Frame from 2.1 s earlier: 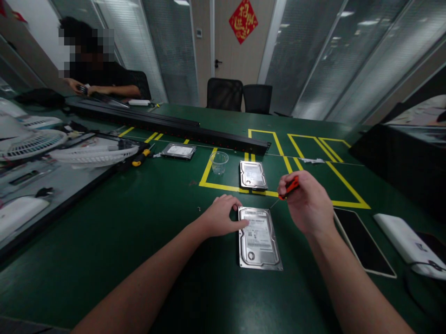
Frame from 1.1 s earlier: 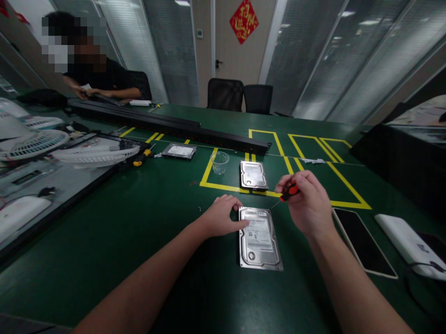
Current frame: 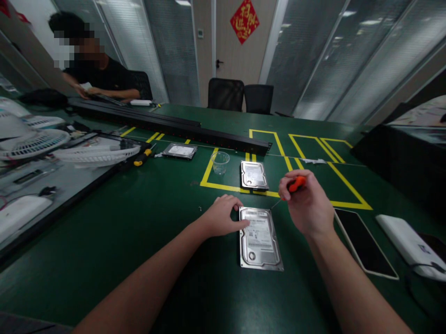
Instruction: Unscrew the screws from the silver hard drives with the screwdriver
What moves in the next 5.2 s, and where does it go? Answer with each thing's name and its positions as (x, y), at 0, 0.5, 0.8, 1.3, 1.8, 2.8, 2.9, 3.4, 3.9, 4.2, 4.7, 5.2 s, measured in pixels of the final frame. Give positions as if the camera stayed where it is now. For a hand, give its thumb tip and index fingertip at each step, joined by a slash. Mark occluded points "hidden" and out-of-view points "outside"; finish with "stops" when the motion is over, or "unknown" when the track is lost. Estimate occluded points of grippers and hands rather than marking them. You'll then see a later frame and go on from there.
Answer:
orange and black screwdriver: (292, 187) (292, 188) (294, 188) (289, 190) (286, 191) (307, 185) (312, 193) (311, 222) (306, 217) (305, 217) (300, 216) (298, 217)
left hand: (249, 224)/(243, 212) (249, 224)/(243, 213) (249, 224)/(243, 212) (249, 223)/(243, 212) (249, 224)/(242, 212) (239, 209)/(235, 198) (220, 197)/(218, 192) (199, 208)/(201, 206) (207, 206)/(207, 208) (237, 230)/(243, 231) (239, 236)/(244, 237) (241, 237)/(244, 236)
right hand: (304, 173)/(292, 179) (303, 174)/(292, 182) (305, 173)/(294, 179) (301, 175)/(291, 181) (295, 177)/(293, 181) (316, 177)/(301, 183) (312, 189)/(300, 191) (297, 217)/(295, 216) (291, 214)/(290, 213) (290, 215)/(290, 215) (287, 214)/(287, 215) (284, 215)/(285, 216)

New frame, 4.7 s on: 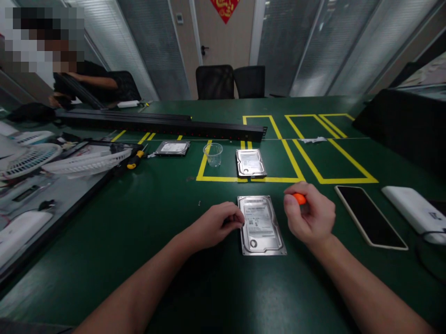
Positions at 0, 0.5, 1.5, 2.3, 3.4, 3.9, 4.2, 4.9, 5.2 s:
orange and black screwdriver: (298, 199) (296, 200) (269, 206) (266, 205) (268, 207) (265, 207) stops
left hand: (240, 226)/(244, 226) (241, 227)/(244, 224) (240, 230)/(247, 216) (241, 230)/(247, 217) (240, 223)/(242, 225) stops
right hand: (285, 197)/(285, 199) (281, 199)/(283, 200) (278, 189)/(269, 212) (270, 189)/(263, 210) (275, 188)/(267, 212) (272, 189)/(264, 212) (271, 189)/(263, 212) stops

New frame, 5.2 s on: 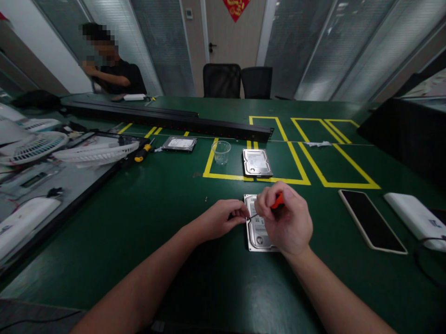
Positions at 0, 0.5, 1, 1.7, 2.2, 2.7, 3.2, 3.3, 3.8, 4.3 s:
orange and black screwdriver: (275, 202) (273, 202) (274, 202) (267, 197) (263, 200) (271, 196) (265, 201) (267, 200) (267, 201) (264, 203)
right hand: (282, 187)/(273, 207) (282, 186)/(272, 206) (281, 186)/(271, 206) (277, 182)/(260, 191) (271, 184)/(264, 191) (265, 190)/(269, 191) (271, 188)/(265, 193) (276, 186)/(260, 196) (275, 187)/(261, 202) (269, 192)/(261, 201)

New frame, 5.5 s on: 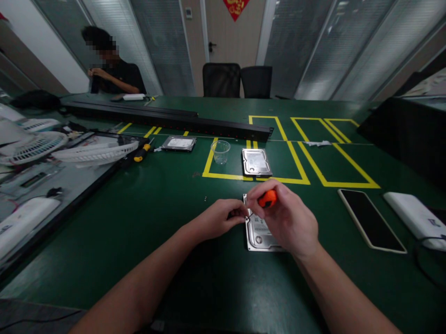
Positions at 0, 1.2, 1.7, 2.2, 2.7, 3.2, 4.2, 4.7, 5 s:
right hand: (275, 185)/(259, 198) (268, 191)/(261, 195) (273, 188)/(258, 196) (274, 189)/(257, 198) (269, 193)/(256, 202) (268, 193)/(260, 202) (263, 197)/(261, 198) (269, 194)/(258, 202) (261, 203)/(260, 204)

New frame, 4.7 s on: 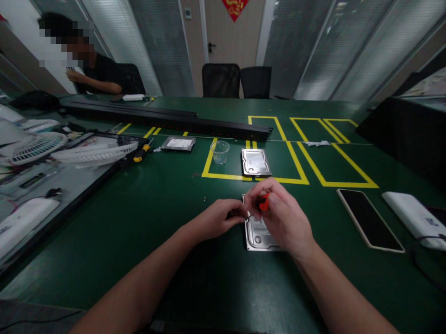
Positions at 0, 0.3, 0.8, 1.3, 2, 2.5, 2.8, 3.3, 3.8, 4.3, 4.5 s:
orange and black screwdriver: (263, 203) (264, 207) (268, 204) (331, 198) (332, 198) (309, 199) (296, 209) (290, 217) stops
left hand: (245, 221)/(247, 220) (245, 220)/(247, 219) (246, 221)/(249, 220) (205, 190)/(202, 192) (208, 193)/(207, 198) (279, 220)/(277, 224) (278, 218)/(276, 223) (276, 214)/(276, 220) (235, 196)/(237, 199) (229, 193)/(231, 195) (229, 193)/(231, 196)
right hand: (267, 194)/(256, 201) (259, 203)/(258, 204) (276, 193)/(262, 212) (319, 194)/(310, 200) (318, 193)/(314, 200) (295, 195)/(299, 204) (287, 212)/(288, 217) (282, 221)/(284, 227) stops

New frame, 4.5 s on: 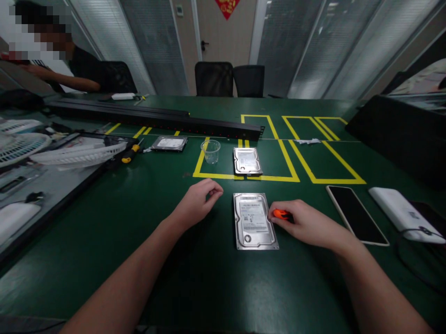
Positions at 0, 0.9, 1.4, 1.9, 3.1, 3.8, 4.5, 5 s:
orange and black screwdriver: (282, 214) (280, 212) (329, 195) (308, 202) (297, 200) (299, 198) (302, 200) (303, 200)
left hand: (220, 192)/(222, 195) (224, 195)/(225, 199) (236, 231)/(240, 201) (238, 235)/(245, 203) stops
right hand: (270, 219)/(271, 226) (268, 217)/(269, 222) (349, 183)/(322, 193) (329, 187)/(306, 202) (308, 191)/(299, 191) (317, 187)/(297, 191) (329, 187)/(300, 193) (323, 189)/(302, 198)

